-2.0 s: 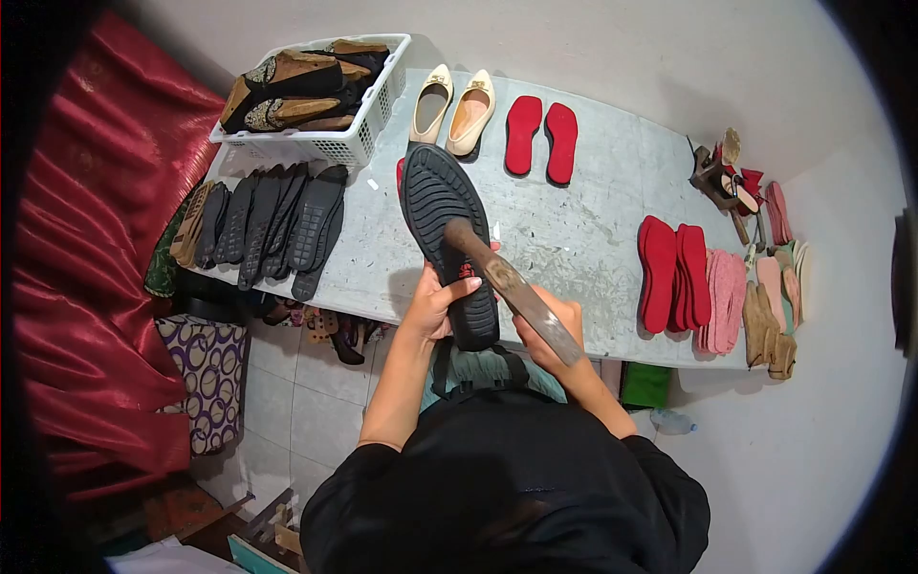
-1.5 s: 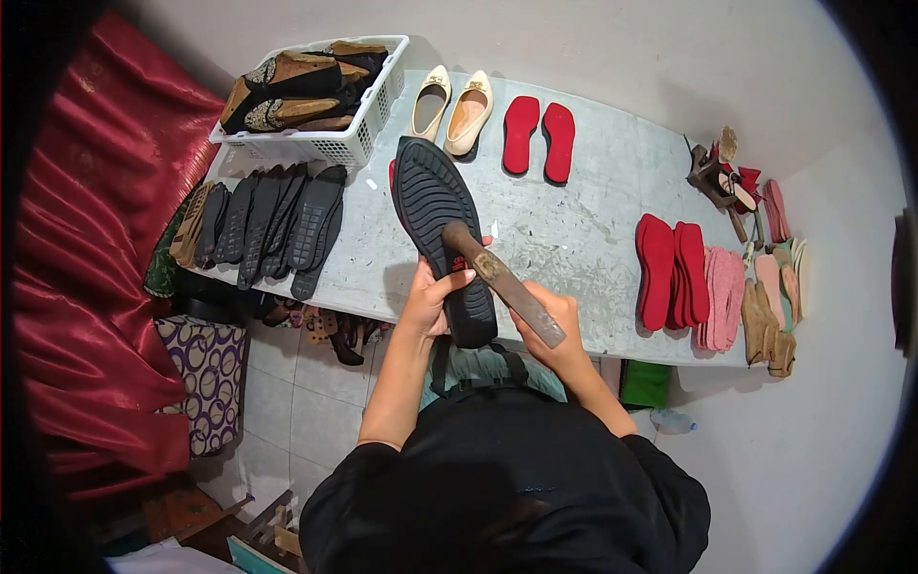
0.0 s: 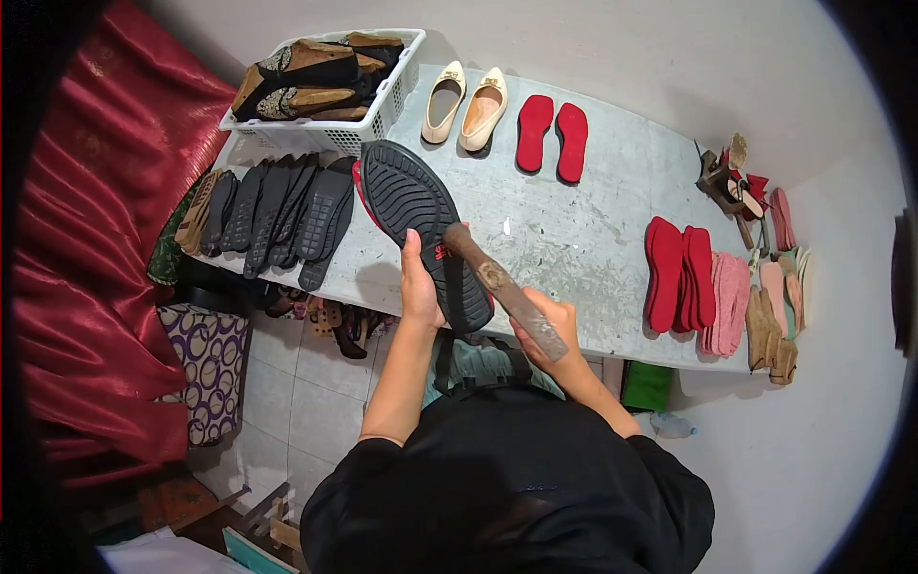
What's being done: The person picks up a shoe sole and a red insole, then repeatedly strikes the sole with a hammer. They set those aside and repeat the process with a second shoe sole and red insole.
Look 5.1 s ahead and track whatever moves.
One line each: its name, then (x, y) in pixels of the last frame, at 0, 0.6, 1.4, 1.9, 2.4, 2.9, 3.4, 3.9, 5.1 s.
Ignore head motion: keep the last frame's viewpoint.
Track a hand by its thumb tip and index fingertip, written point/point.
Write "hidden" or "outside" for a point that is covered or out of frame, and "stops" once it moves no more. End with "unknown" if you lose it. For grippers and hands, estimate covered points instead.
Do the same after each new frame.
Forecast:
hammer with wooden handle: (509, 296) (497, 311) (520, 326) (540, 314) (536, 270) (514, 231) (518, 209) (506, 223) (526, 250)
black sole with attached red insole: (426, 232) (409, 223) (384, 225) (407, 226) (457, 234) (479, 245) (478, 243) (474, 246) (465, 249)
left hand: (401, 232)/(454, 227) (392, 220)/(448, 217) (361, 223)/(417, 210) (381, 222)/(438, 211) (430, 233)/(486, 232) (459, 240)/(494, 241) (467, 244)/(493, 242) (460, 241)/(460, 220) (464, 233)/(446, 230)
right hand: (512, 315)/(513, 309) (499, 327)/(510, 322) (522, 346)/(527, 341) (525, 340)/(530, 333) (529, 303)/(533, 300) (512, 266)/(515, 266) (524, 243)/(521, 250) (514, 255)/(515, 259) (513, 277)/(515, 273)

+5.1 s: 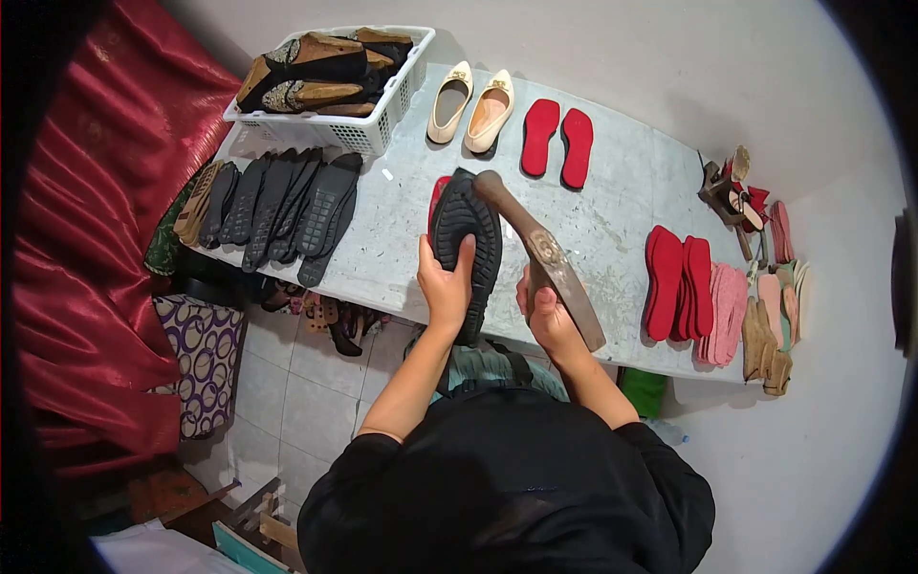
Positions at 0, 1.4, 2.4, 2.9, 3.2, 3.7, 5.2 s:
hammer with wooden handle: (545, 258) (498, 308) (517, 280) (505, 285) (516, 294) stops
black sole with attached red insole: (470, 251) (420, 239) (397, 240) (399, 222) (394, 198) (381, 183) (457, 186)
left hand: (470, 235)/(451, 231) (417, 215)/(399, 203) (376, 210)/(356, 200) (385, 191)/(380, 184) (379, 164)/(375, 160) (368, 148)/(371, 143) (418, 144)/(410, 117)
right hand: (518, 282)/(520, 277) (506, 327)/(510, 319) (511, 289)/(533, 290) (498, 292)/(519, 290) (453, 288)/(455, 260) (410, 254)/(388, 243) (485, 246)/(513, 229)

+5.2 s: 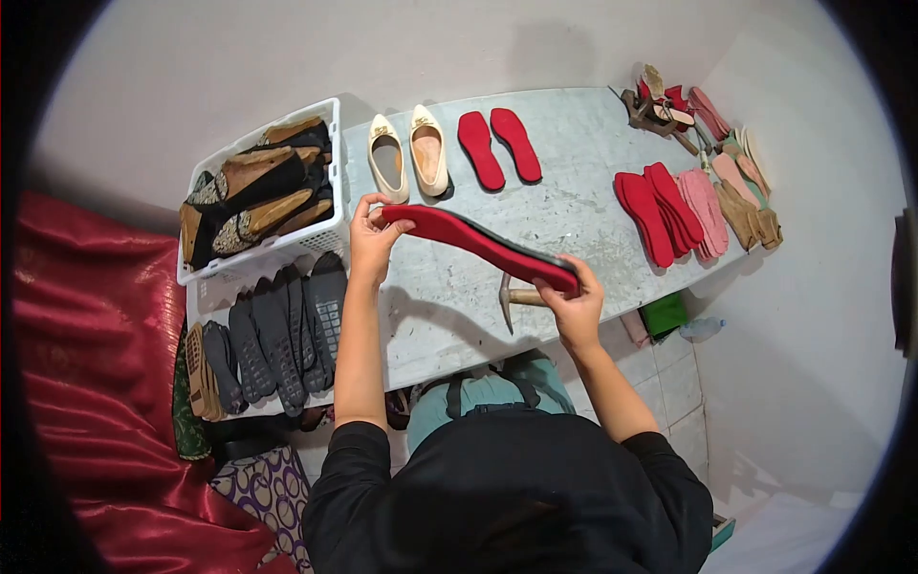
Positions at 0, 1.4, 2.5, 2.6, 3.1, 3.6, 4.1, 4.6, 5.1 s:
black sole with attached red insole: (480, 245) (483, 150) stops
red insole: hidden hidden hidden hidden (675, 196) (680, 198) (664, 207) (655, 207) (619, 245)
left hand: (412, 222)/(389, 200) (483, 116)/(474, 109) (551, 257)/(547, 238) (560, 268)/(557, 249) (659, 251)/(658, 236) (639, 256)/(637, 244) (641, 268)/(637, 262) (636, 277)/(631, 272) (638, 255)/(613, 243)
right hand: (536, 284)/(549, 259) (493, 180)/(506, 181) (626, 285)/(647, 280) (655, 272)/(679, 263) (678, 218)/(692, 200) (682, 220)/(696, 205) (664, 230)/(675, 214) (657, 240)/(670, 218) (647, 279)/(636, 252)

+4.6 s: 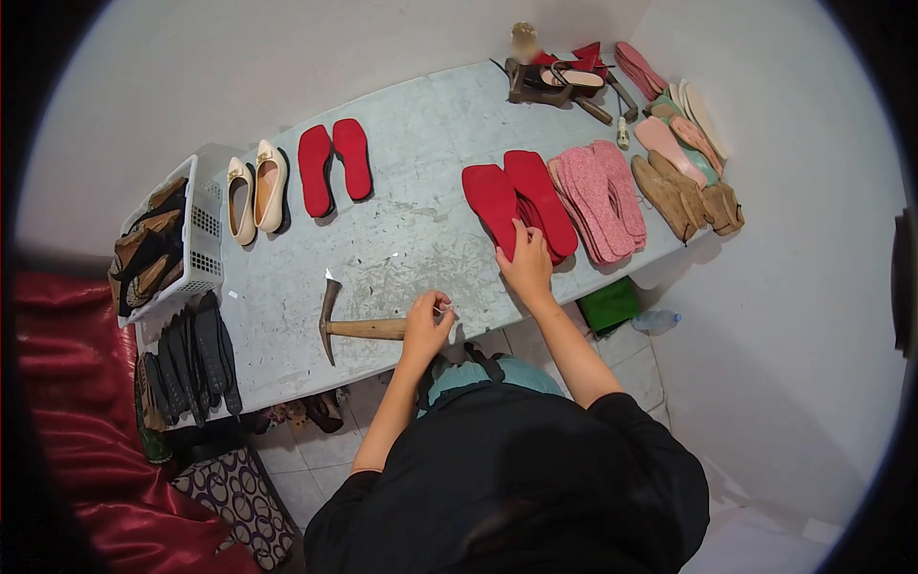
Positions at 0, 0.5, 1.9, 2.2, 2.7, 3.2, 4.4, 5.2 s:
red insole: (495, 210) (391, 281) (568, 177) (594, 197) (499, 220) (264, 319) (222, 333) (244, 334)
black rubber shoe sole: (215, 352) (215, 352) (215, 352) (215, 352) (215, 352) (215, 352) (195, 334) (219, 343)
left hand: (451, 309)/(445, 302) (410, 294)/(397, 275) (504, 230)/(498, 216) (504, 220)/(487, 213) (444, 239)/(445, 242) (250, 330)/(256, 318) (200, 369)/(178, 339) (231, 366)/(211, 349)
right hand: (502, 252)/(518, 221) (434, 321)/(418, 288) (576, 227)/(588, 204) (592, 247)/(594, 228) (509, 243)/(491, 237) (274, 346)/(276, 323) (219, 343)/(226, 333) (239, 347)/(248, 332)

